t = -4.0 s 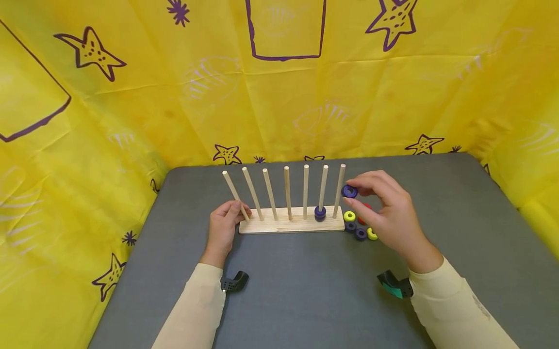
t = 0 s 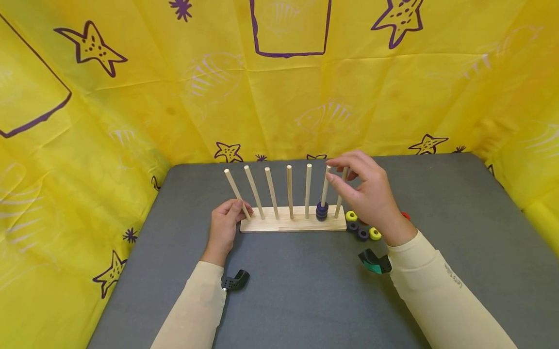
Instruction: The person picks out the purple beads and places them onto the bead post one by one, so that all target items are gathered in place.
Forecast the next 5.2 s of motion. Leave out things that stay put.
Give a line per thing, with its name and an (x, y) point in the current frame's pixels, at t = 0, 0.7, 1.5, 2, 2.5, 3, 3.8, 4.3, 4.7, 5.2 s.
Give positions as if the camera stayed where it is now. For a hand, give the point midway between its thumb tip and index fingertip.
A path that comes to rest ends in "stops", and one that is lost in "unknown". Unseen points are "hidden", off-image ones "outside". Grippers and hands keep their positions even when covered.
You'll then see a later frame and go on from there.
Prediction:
right hand: (326, 172) (336, 171) (352, 175) (367, 179) (377, 188) (379, 198) (363, 213) (354, 224) (351, 228) (349, 232)

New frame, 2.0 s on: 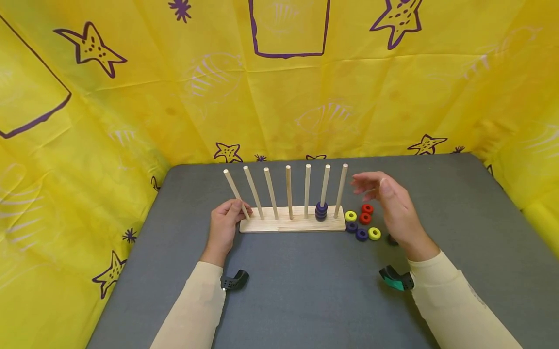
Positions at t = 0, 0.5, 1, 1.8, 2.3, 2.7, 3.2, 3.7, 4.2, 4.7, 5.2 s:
right hand: (366, 180) (376, 188) (377, 198) (362, 214) (353, 225) (350, 229) (348, 232) (348, 234) (348, 232) (350, 230) (351, 228)

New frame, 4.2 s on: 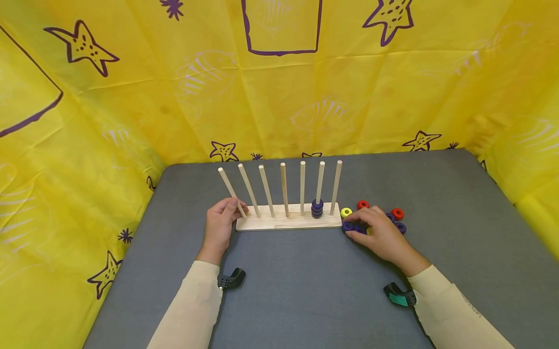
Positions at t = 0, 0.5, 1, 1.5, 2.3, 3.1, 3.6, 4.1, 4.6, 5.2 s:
purple bead: (348, 226) (349, 224) (351, 221) (352, 219) (352, 217) (353, 212) (355, 203) (349, 194) (341, 186) (334, 178)
right hand: (344, 229) (345, 227) (347, 225) (348, 223) (348, 221) (348, 216) (351, 208) (345, 199) (338, 189) (329, 182)

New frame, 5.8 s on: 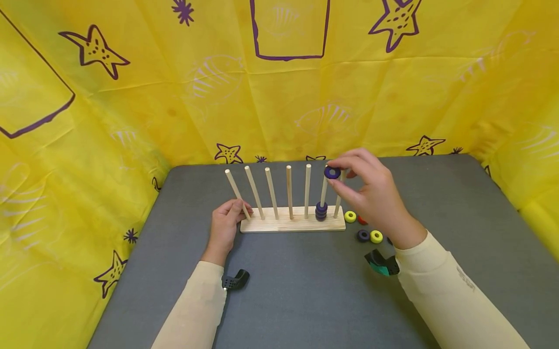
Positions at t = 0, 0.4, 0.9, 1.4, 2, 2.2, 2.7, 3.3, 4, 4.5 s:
purple bead: (332, 173) (329, 169) (328, 166) (328, 166) (327, 168) (327, 170) (322, 202) stops
right hand: (327, 175) (324, 172) (323, 170) (323, 169) (322, 171) (322, 172) (321, 173) (327, 173) (339, 173) (349, 178)

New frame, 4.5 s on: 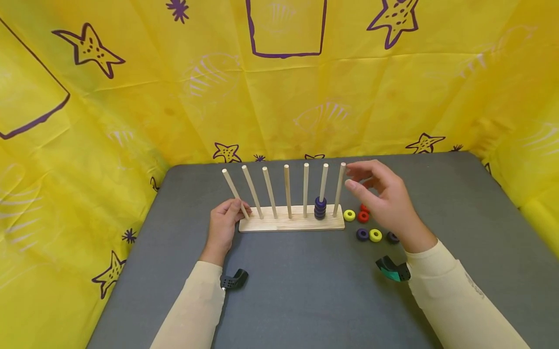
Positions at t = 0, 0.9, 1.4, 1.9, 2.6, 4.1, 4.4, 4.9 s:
right hand: (348, 177) (365, 190) (370, 200) (369, 209) (356, 224) (353, 233) (352, 232) (356, 228)

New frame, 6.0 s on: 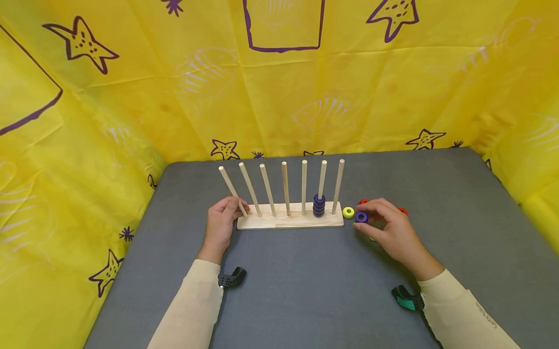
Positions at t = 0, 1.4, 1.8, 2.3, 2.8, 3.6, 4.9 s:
purple bead: (361, 217) (360, 206) (357, 197) (350, 188) (343, 178) (332, 166) (324, 162)
right hand: (355, 221) (354, 211) (351, 203) (345, 194) (338, 182) (326, 169) (319, 165)

